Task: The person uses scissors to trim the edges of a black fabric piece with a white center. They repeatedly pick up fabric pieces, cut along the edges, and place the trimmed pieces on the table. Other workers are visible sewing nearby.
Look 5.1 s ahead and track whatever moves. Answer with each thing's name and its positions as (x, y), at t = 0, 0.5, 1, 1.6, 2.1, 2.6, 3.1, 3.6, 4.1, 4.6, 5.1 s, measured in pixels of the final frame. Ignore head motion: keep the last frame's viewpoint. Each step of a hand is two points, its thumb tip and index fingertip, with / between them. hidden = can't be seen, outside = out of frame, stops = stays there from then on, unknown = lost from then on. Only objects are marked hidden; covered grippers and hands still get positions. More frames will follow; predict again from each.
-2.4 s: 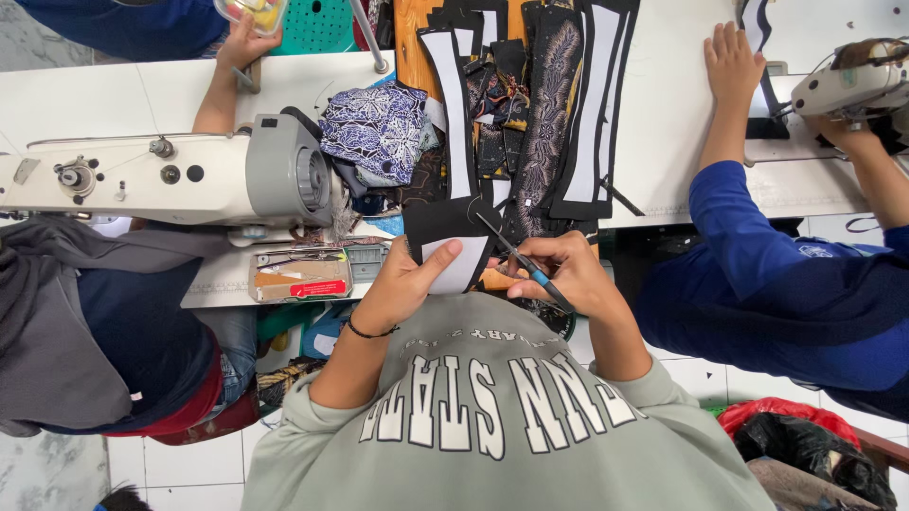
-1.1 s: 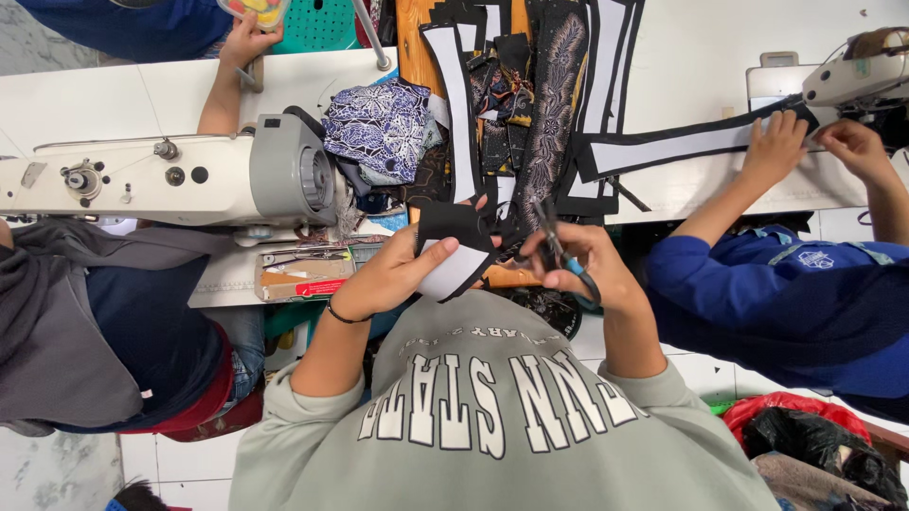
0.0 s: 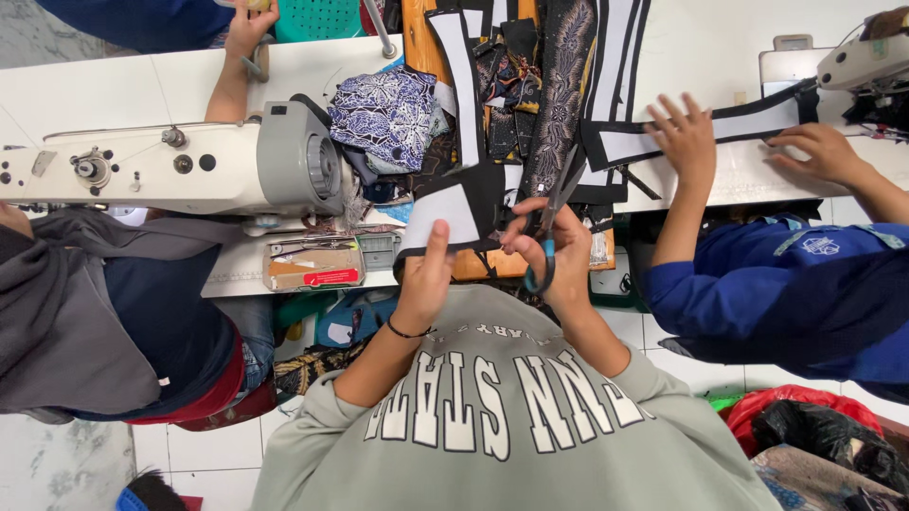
scissors with blue and black handles: (548, 224) (499, 272) (496, 276) (496, 258) (497, 258) (497, 258) (498, 260) (502, 253) stops
black fabric piece with white center: (452, 216) (415, 199) (404, 178) (437, 194) (435, 196) (435, 198) (437, 201) (448, 211) (449, 213) (450, 220) (446, 225)
left hand: (439, 222)/(457, 207) (405, 208)/(463, 185) (379, 193)/(412, 174) (427, 210)/(444, 186) (427, 213)/(441, 187) (426, 215)/(449, 192) (428, 218)/(442, 193) (441, 227)/(467, 207) (444, 230)/(463, 207) (452, 236)/(471, 231) (441, 231)/(447, 182)
right hand: (514, 238)/(519, 213) (478, 302)/(481, 270) (487, 303)/(474, 286) (470, 284)/(473, 257) (470, 281)/(475, 256) (469, 281)/(477, 257) (472, 280)/(482, 262) (475, 277)/(484, 255) (475, 276)/(484, 253) (477, 264)/(483, 233) (476, 266)/(490, 250)

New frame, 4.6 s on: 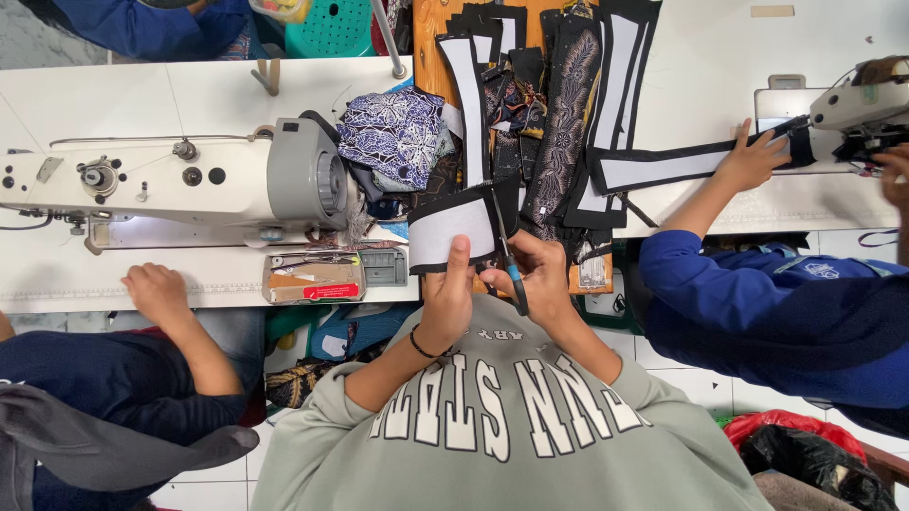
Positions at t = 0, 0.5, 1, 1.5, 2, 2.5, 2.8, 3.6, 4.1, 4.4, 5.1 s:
scissors with blue and black handles: (508, 255) (510, 258) (508, 258) (511, 252) (554, 227) (534, 229) (561, 212) (522, 264) stops
black fabric piece with white center: (456, 230) (454, 234) (451, 236) (453, 237) (436, 220) (447, 218) (482, 219) (429, 199) (435, 203) (438, 208) (441, 211)
left hand: (458, 246)/(475, 242) (449, 240)/(456, 193) (448, 241)/(458, 200) (450, 240)/(465, 198) (428, 217)/(452, 175) (439, 211)/(471, 175) (475, 214)/(493, 198) (439, 201)/(441, 149) (446, 208)/(450, 154) (449, 211)/(455, 158) (451, 215)/(455, 161)
right hand: (483, 274)/(488, 244) (481, 276)/(494, 261) (478, 277)/(493, 260) (480, 271)/(496, 257) (515, 238)/(524, 202) (487, 240)/(505, 201) (506, 221)/(530, 191) (501, 294)/(503, 260) (499, 286)/(508, 250) (500, 287)/(509, 253) (504, 284)/(513, 258)

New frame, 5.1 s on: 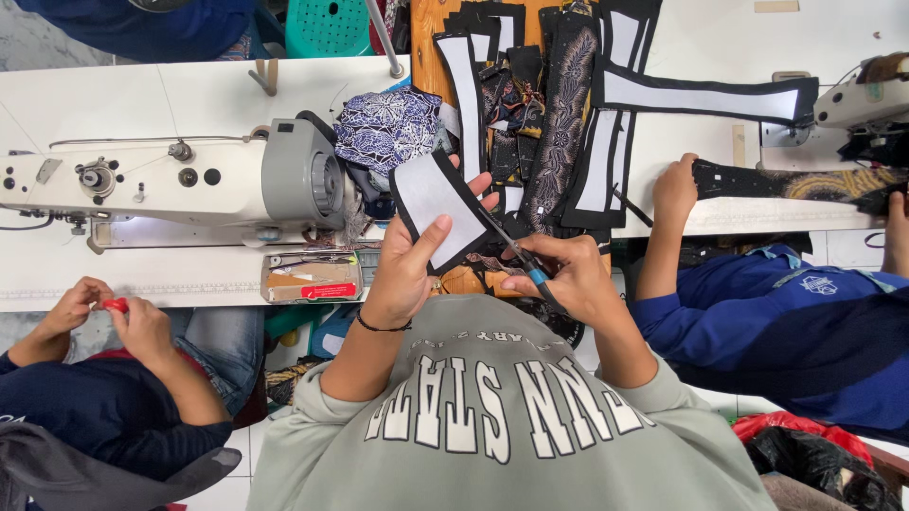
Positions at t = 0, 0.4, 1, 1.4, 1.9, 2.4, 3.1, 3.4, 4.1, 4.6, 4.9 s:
scissors with blue and black handles: (524, 260) (528, 263) (528, 274) (527, 275) (526, 272) (525, 268) (527, 270) (526, 275) (522, 279) stops
black fabric piece with white center: (439, 210) (443, 213) (437, 214) (441, 222) (441, 223) (452, 230) (459, 232) (439, 221) (437, 235) (438, 234) (444, 238)
left hand: (449, 214)/(453, 160) (451, 217)/(456, 163) (436, 210)/(444, 169) (436, 215)/(441, 172) (441, 221)/(449, 180) (448, 224)/(457, 185) (461, 231)/(469, 184) (428, 208)/(429, 161) (429, 222)/(433, 179) (435, 233)/(440, 191) (442, 235)/(449, 194)
right hand: (503, 283)/(512, 257) (504, 284)/(515, 256) (507, 298)/(521, 260) (508, 299)/(517, 262) (505, 294)/(516, 254) (499, 291)/(513, 251) (500, 293)/(515, 250) (500, 298)/(515, 253) stops

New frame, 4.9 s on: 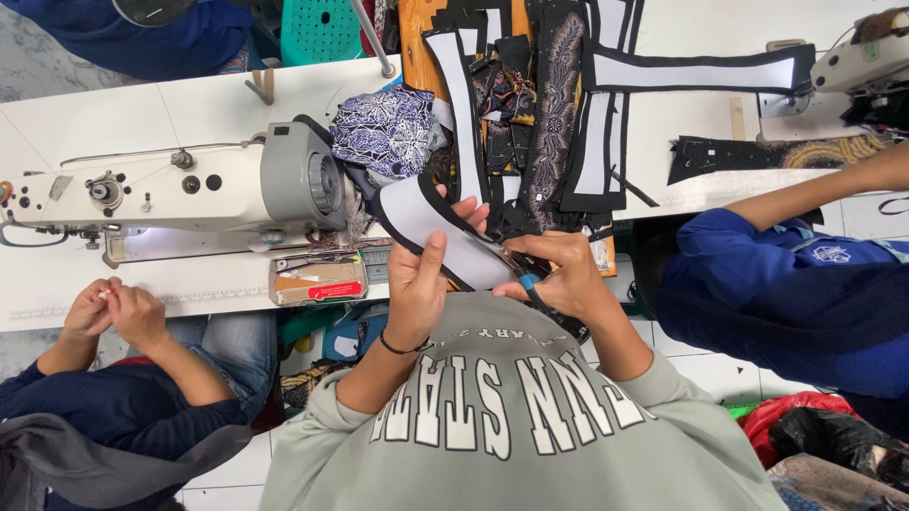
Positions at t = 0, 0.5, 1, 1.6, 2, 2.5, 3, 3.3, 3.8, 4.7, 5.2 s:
black fabric piece with white center: (440, 234) (440, 233) (443, 231) (437, 229) (441, 228) (442, 229) (428, 220) (430, 227) (428, 228) (441, 231) (445, 235)

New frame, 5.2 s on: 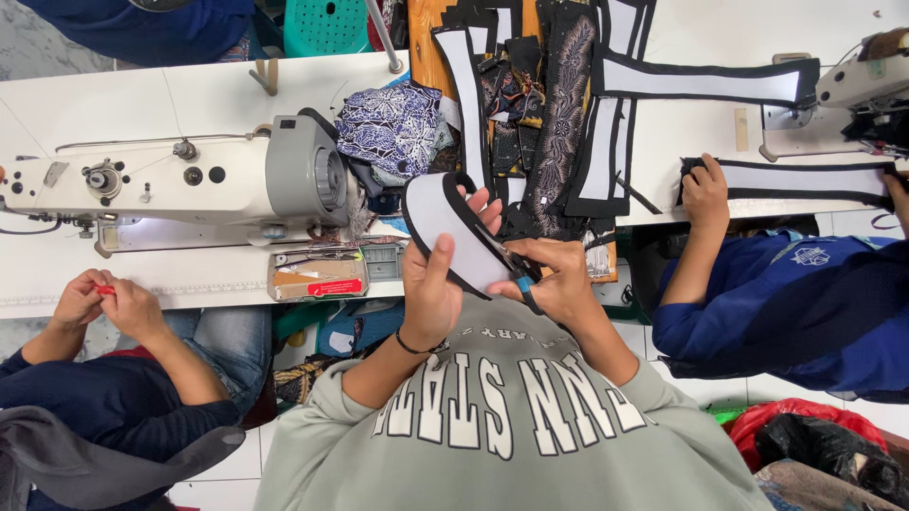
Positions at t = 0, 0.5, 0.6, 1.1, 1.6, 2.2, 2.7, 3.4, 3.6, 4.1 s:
black fabric piece with white center: (453, 234) (432, 220) (436, 224) (433, 227) (433, 227) (430, 226) (438, 228) (424, 210) (424, 208) (430, 214)
left hand: (445, 232)/(460, 187) (433, 220)/(439, 183) (437, 224)/(444, 188) (437, 227)/(444, 193) (429, 231)/(442, 195) (432, 229)/(441, 199) (441, 232)/(455, 202) (431, 223)/(434, 192) (435, 223)/(441, 193) (442, 228)/(447, 196)

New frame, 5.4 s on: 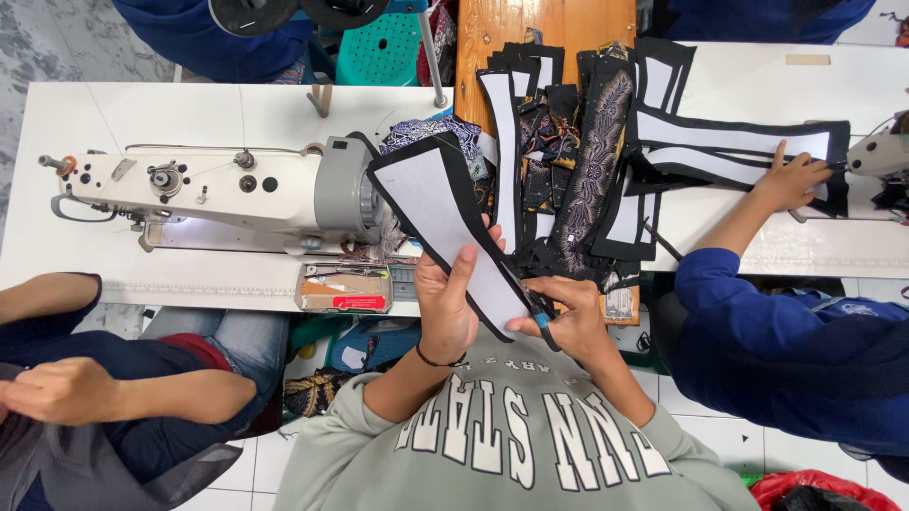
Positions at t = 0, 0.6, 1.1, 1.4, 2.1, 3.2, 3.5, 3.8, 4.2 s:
scissors with blue and black handles: (534, 308) (533, 306) (533, 302) (534, 301) (536, 297) (533, 293) stops
black fabric piece with white center: (453, 236) (458, 239) (461, 246) (462, 242) (468, 249) (478, 258) (482, 260) (483, 262) (482, 269)
left hand: (471, 246)/(474, 222) (479, 253)/(485, 231) (483, 257)/(489, 236) (468, 246)/(474, 221) (479, 246)/(485, 225) (484, 246)/(500, 230) (489, 250)/(504, 232) (490, 251)/(504, 233) (466, 245)/(470, 227)
right hand: (506, 326)/(521, 286) (506, 325)/(520, 284) (506, 319)/(518, 284) (507, 316)/(521, 285) (508, 315)/(521, 280) (507, 311)/(521, 278) stops

